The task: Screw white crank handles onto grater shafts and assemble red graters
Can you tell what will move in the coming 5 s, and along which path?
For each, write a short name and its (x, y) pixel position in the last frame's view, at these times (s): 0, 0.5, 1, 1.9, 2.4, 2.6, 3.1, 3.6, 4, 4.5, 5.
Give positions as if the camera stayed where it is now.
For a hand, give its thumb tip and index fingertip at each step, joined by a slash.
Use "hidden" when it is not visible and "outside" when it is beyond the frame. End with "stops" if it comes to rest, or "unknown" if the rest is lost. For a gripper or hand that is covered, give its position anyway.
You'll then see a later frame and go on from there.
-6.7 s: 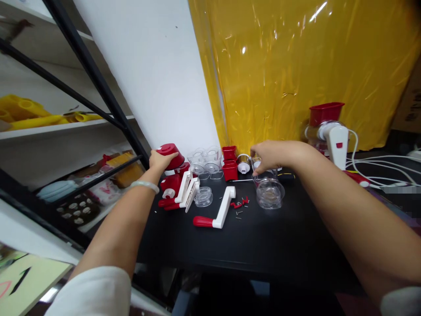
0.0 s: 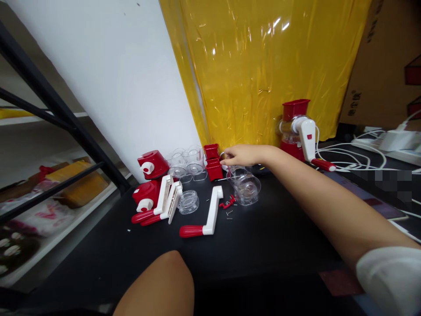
clear plastic grater housing: (246, 188) (246, 188) (246, 188) (240, 188) (235, 177) (237, 173) (260, 135) (272, 136) (270, 140) (269, 144) (269, 148)
white crank handle with red grip: (212, 215) (212, 215) (212, 215) (212, 215) (212, 215) (212, 215) (212, 215) (209, 218) (209, 217) (209, 217) (214, 193)
right hand: (220, 164)/(230, 164) (220, 165)/(229, 165) (250, 144)/(254, 151) (252, 172)/(248, 174) (246, 168)/(240, 161) (235, 194)/(237, 151) (249, 135)/(254, 112) (267, 132)/(269, 116) (267, 141)/(268, 123) (267, 144)/(268, 128) (251, 144)/(251, 135)

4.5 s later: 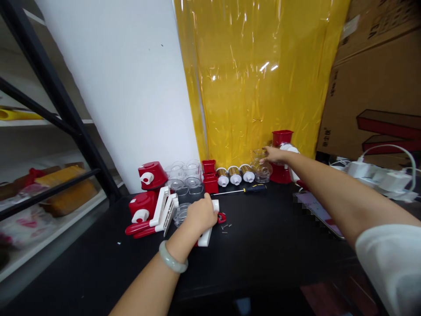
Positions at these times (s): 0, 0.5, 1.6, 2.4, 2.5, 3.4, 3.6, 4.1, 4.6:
white crank handle with red grip: (207, 230) (216, 205) hidden (205, 192) (204, 193) (204, 194) (206, 193) (209, 195) (211, 203)
black and yellow screwdriver: (245, 190) (245, 190) (256, 173) (264, 175) (264, 175) (264, 174) (266, 173) (260, 171) (261, 172)
left hand: (214, 211)/(208, 202) (219, 193)/(214, 182) unknown
right hand: (259, 164)/(260, 150) (246, 163)/(246, 155) (265, 162)/(270, 165) (281, 156)/(282, 166) (281, 155)/(282, 165) (281, 153)/(279, 160) (284, 153)/(282, 159) (278, 157)/(279, 163) (290, 155)/(282, 163)

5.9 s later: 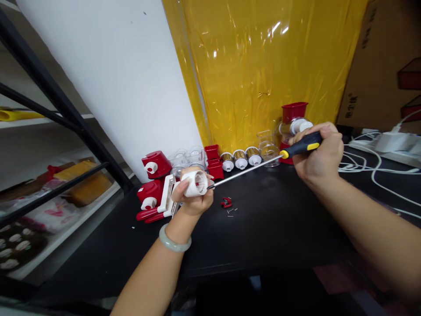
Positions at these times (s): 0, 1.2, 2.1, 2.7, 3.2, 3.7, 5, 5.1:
white crank handle with red grip: (193, 187) (194, 182) (198, 171) (205, 188) (207, 192) (205, 189) (211, 198) (211, 198)
black and yellow screwdriver: (284, 154) (280, 154) (264, 151) (260, 154) (258, 157) (257, 159) stops
left hand: (211, 185)/(187, 184) (212, 183)/(192, 181) (209, 169)/(196, 154) (209, 162)/(208, 161) (209, 165)/(211, 168) (206, 166)/(207, 165) (213, 173)/(214, 170) (213, 173)/(214, 171)
right hand: (321, 128)/(313, 135) (319, 129)/(312, 136) (297, 127)/(292, 140) unknown

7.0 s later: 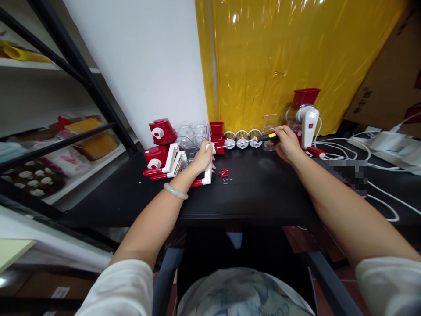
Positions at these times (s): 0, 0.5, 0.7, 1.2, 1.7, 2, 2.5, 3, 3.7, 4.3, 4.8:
white crank handle with red grip: (209, 167) (208, 165) (208, 166) (208, 168) (206, 162) (206, 163) (207, 166) (206, 167) (205, 163) (208, 167) (206, 156)
black and yellow screwdriver: (257, 140) (256, 142) (256, 141) (255, 140) (255, 143) (255, 145) (257, 142) (256, 141) (256, 142) (258, 141) (255, 148)
right hand: (272, 126)/(276, 131) (272, 131)/(274, 143) (271, 129)/(274, 140) (273, 126)/(277, 137) (270, 133)/(271, 144) (268, 137)/(270, 147) (274, 131)/(277, 142) (271, 129)/(276, 139) (272, 134)/(274, 143) (274, 128)/(278, 138) (263, 143)/(265, 150)

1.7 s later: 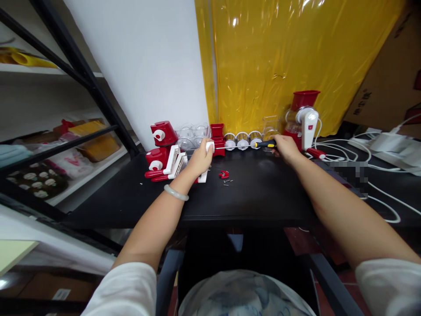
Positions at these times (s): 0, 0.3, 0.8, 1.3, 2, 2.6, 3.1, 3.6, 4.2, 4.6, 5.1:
left hand: (212, 146)/(212, 143) (212, 146)/(213, 142) (213, 145)/(213, 144) (212, 147)/(212, 146) (212, 144)/(212, 142) (213, 147)/(215, 147) (213, 144)/(212, 138) (213, 145)/(213, 143) (212, 144)/(213, 139) (214, 144)/(213, 139) (216, 149)/(218, 150)
right hand: (271, 135)/(271, 146) (269, 139)/(271, 148) (274, 133)/(277, 144) (271, 131)/(276, 141) (272, 136)/(274, 145) (274, 130)/(278, 140) (264, 144)/(265, 152) (273, 137)/(276, 147) (266, 138)/(267, 145) (268, 140)/(273, 151) (278, 134)/(283, 143)

